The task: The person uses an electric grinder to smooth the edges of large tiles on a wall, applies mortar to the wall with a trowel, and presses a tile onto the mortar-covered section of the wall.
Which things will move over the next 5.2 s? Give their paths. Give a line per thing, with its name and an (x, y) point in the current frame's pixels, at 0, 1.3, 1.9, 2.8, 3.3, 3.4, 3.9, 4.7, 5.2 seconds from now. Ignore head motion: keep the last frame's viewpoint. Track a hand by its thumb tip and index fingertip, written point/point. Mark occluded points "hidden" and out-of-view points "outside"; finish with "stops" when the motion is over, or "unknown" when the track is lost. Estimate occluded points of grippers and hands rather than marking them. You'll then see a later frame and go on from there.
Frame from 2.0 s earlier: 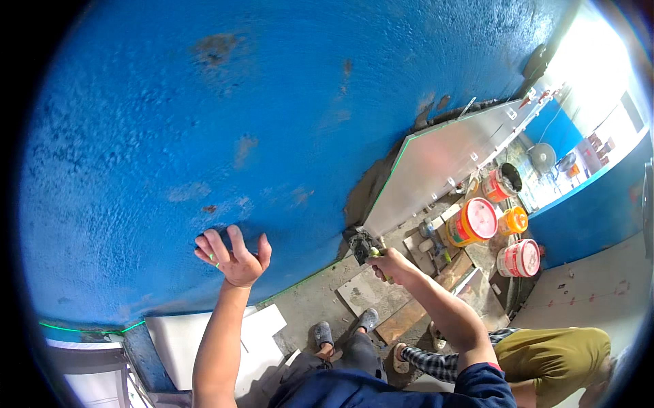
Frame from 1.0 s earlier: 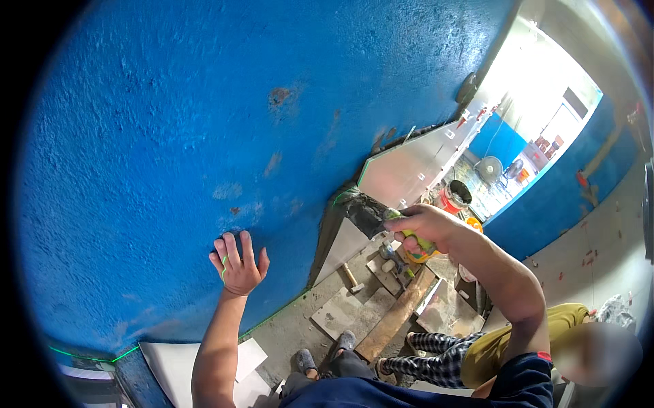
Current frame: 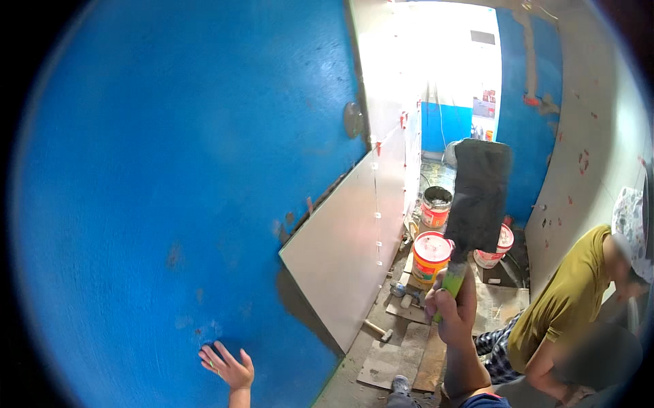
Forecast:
trowel with yellow-green handle: (468, 224) (353, 140) (433, 148) (404, 227) (431, 322) (428, 319) (442, 336) (454, 358) (442, 393)
left hand: (238, 352)/(215, 343) (181, 248)/(164, 225) unknown
right hand: (444, 290)/(448, 263) (338, 167)/(344, 172) (401, 151)/(389, 147) (397, 264)/(398, 256) (427, 340)/(431, 341) (425, 340)/(428, 341) (438, 355)/(440, 356) (446, 374)/(447, 378) (428, 402)/(428, 407)

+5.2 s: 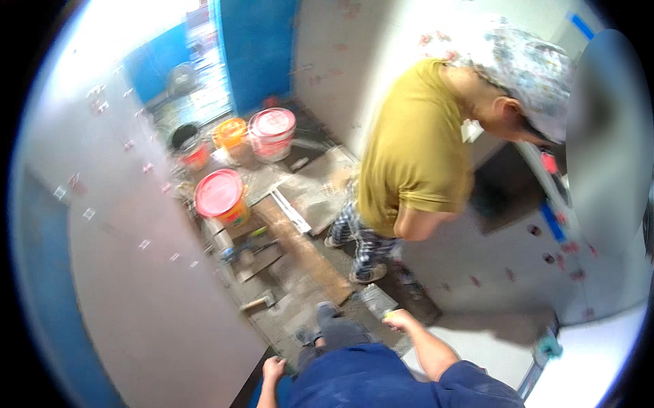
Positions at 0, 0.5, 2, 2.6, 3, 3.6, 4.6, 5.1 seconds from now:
trowel with yellow-green handle: (382, 306) (385, 329) (325, 218) (282, 168) (249, 148) (212, 128) stops
left hand: (285, 360)/(281, 362) (259, 348)/(255, 350) (148, 315)/(159, 321) (155, 314)/(166, 323) (145, 288)/(148, 298) (151, 271)/(147, 293) (155, 286)/(152, 306) (200, 282)/(200, 284)
right hand: (383, 322)/(388, 325) (378, 341)/(382, 345) (335, 233)/(342, 236) (293, 177)/(298, 179) (263, 151)/(263, 157) (226, 123)/(225, 122) (283, 183)/(284, 181) (289, 182)/(296, 185)

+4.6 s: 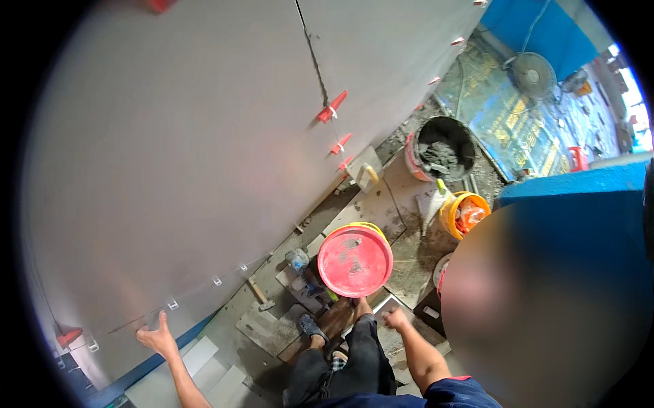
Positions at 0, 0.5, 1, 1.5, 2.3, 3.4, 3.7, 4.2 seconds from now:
left hand: (160, 312)/(145, 324) (204, 331)/(203, 329) (259, 356)/(257, 361) (330, 334)/(325, 343) (396, 293)/(388, 303) (418, 176)/(413, 184) (489, 105)/(487, 112) (474, 99)/(475, 106)
right hand: (381, 318)/(386, 315) (367, 354)/(369, 355) (381, 365)/(383, 365) (448, 320)/(445, 323) (503, 284)/(501, 286) (526, 161)/(525, 167) (532, 155)/(530, 166) (546, 77)/(545, 81)

